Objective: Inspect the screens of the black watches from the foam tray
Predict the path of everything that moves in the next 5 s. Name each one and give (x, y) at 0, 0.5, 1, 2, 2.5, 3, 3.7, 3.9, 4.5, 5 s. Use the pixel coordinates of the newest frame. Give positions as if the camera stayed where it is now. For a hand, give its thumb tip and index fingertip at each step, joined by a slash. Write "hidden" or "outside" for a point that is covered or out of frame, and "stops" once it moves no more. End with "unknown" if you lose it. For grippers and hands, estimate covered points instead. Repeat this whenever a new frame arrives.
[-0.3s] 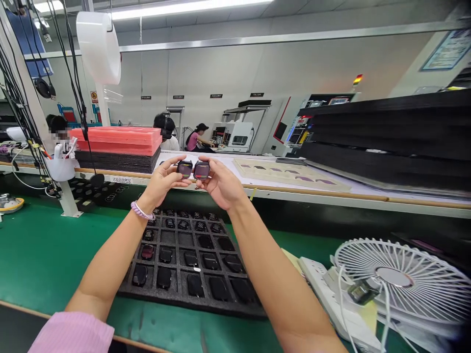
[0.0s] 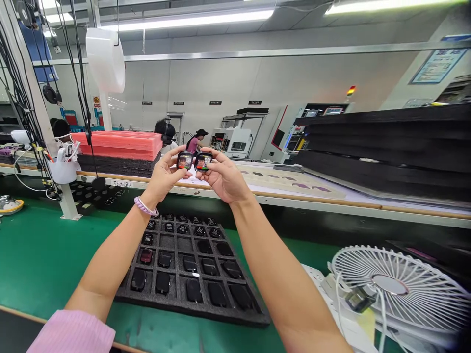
black square smartwatch: (185, 160) (183, 159) (181, 198) (181, 203) hidden hidden (169, 238) stops
black square smartwatch: (203, 162) (202, 161) (196, 200) (197, 205) hidden hidden (186, 236) (184, 241) (183, 239) (181, 237)
black square smartwatch: (205, 246) (205, 246) (205, 246) (205, 246) (205, 246) (205, 246) (206, 246) (206, 246) (208, 245) (167, 197)
black square smartwatch: (224, 248) (224, 248) (224, 248) (224, 248) (224, 248) (224, 248) (224, 248) (224, 248) (222, 247) (192, 210)
left hand: (190, 172)/(187, 148) (190, 169)/(184, 146) (188, 205)/(183, 186) (183, 205)/(181, 192) unknown
right hand: (205, 165)/(202, 151) (199, 170)/(200, 151) (196, 209)/(194, 190) (197, 211)/(196, 196) unknown

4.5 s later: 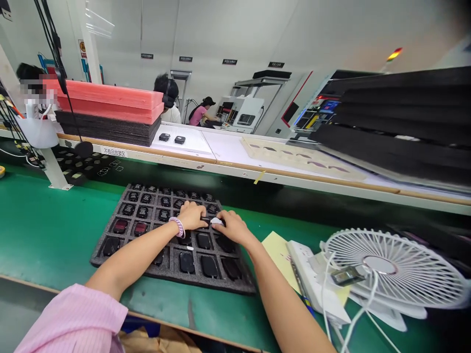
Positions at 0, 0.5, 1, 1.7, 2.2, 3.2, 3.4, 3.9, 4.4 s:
black square smartwatch: (204, 221) (164, 169) (162, 173) (161, 177) stops
black square smartwatch: (218, 223) (193, 186) (179, 173) (179, 178) stops
left hand: (206, 224)/(203, 218) (175, 165)/(170, 165) (169, 182)/(171, 169) (170, 185)/(171, 169) (174, 184)/(172, 168) stops
right hand: (214, 224)/(216, 223) (195, 181)/(192, 181) (187, 178)/(181, 170) (186, 183)/(179, 171) (188, 183)/(180, 171) (189, 187)/(181, 172) stops

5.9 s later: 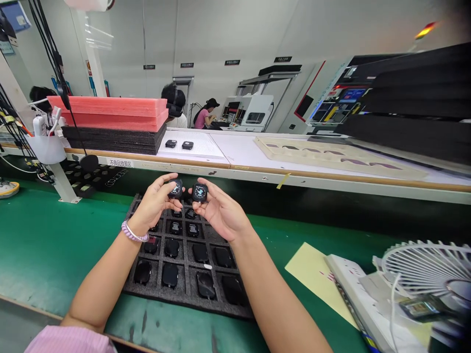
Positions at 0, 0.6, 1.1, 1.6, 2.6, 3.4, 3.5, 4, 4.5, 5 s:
black square smartwatch: (175, 189) (181, 191) (182, 191) (182, 193) (185, 193) stops
left hand: (178, 183)/(178, 176) (183, 198)/(183, 183) (185, 198)/(185, 184) (182, 200)/(185, 183) (185, 195)/(188, 184) (181, 200)/(187, 182) (181, 201)/(186, 181) (181, 201)/(187, 178) (182, 202)/(189, 180) (183, 203)/(191, 181)
right hand: (205, 185)/(198, 181) (198, 198)/(198, 184) (199, 201)/(199, 184) (199, 203)/(198, 184) (198, 197)/(200, 185) (200, 203)/(199, 184) (200, 205)/(198, 183) (197, 203)/(199, 183) (196, 203)/(199, 183) (199, 198)/(200, 185)

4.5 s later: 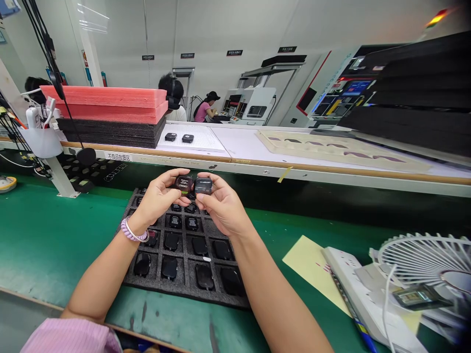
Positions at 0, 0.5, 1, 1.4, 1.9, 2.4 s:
black square smartwatch: (184, 183) (186, 185) (185, 184) (184, 182) (180, 180) (175, 178)
black square smartwatch: (203, 186) (205, 187) (204, 187) (204, 186) (219, 217) hidden
right hand: (196, 196)/(199, 176) (198, 191)/(200, 177) (200, 191)/(200, 178) (201, 196)/(201, 176) (211, 241)/(210, 198) unknown

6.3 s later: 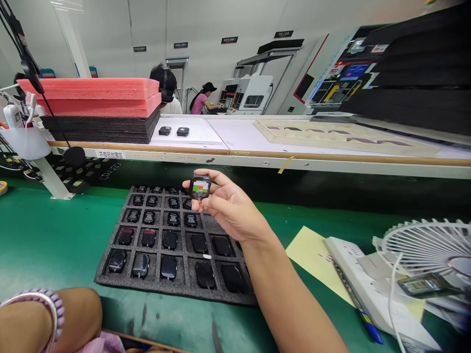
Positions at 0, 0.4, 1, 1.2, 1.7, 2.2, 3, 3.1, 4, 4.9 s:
black square smartwatch: hidden hidden hidden (102, 176) (142, 166) (139, 163) (151, 168) (153, 167) (154, 122) (164, 144)
black square smartwatch: (200, 187) (205, 188) (206, 181) (210, 151) (226, 92) (228, 85) (203, 181) (206, 180) (226, 174) (223, 175)
right hand: (198, 202)/(196, 174) (196, 192)/(199, 176) (203, 193)/(203, 169) (212, 148)/(210, 140) (233, 71)/(228, 74) (245, 53)/(227, 67) (220, 164)/(201, 165) (225, 163)/(202, 166) (257, 152)/(221, 157) (226, 182)/(217, 155)

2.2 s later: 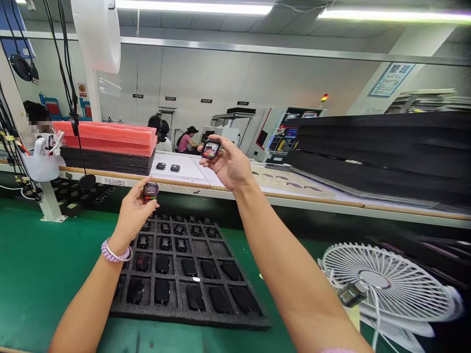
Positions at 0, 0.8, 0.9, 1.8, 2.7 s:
black square smartwatch: (150, 191) (159, 196) (160, 196) (164, 164) (170, 180)
black square smartwatch: (211, 149) (197, 208) (199, 208) (212, 204) (210, 205)
left hand: (160, 201)/(152, 177) (159, 204)/(160, 181) (159, 202)/(161, 181) (161, 172)/(163, 151) (178, 188)/(172, 164)
right hand: (220, 137)/(210, 139) (208, 197)/(195, 197) (211, 197)/(196, 197) (230, 192)/(208, 192) (213, 210)/(206, 191)

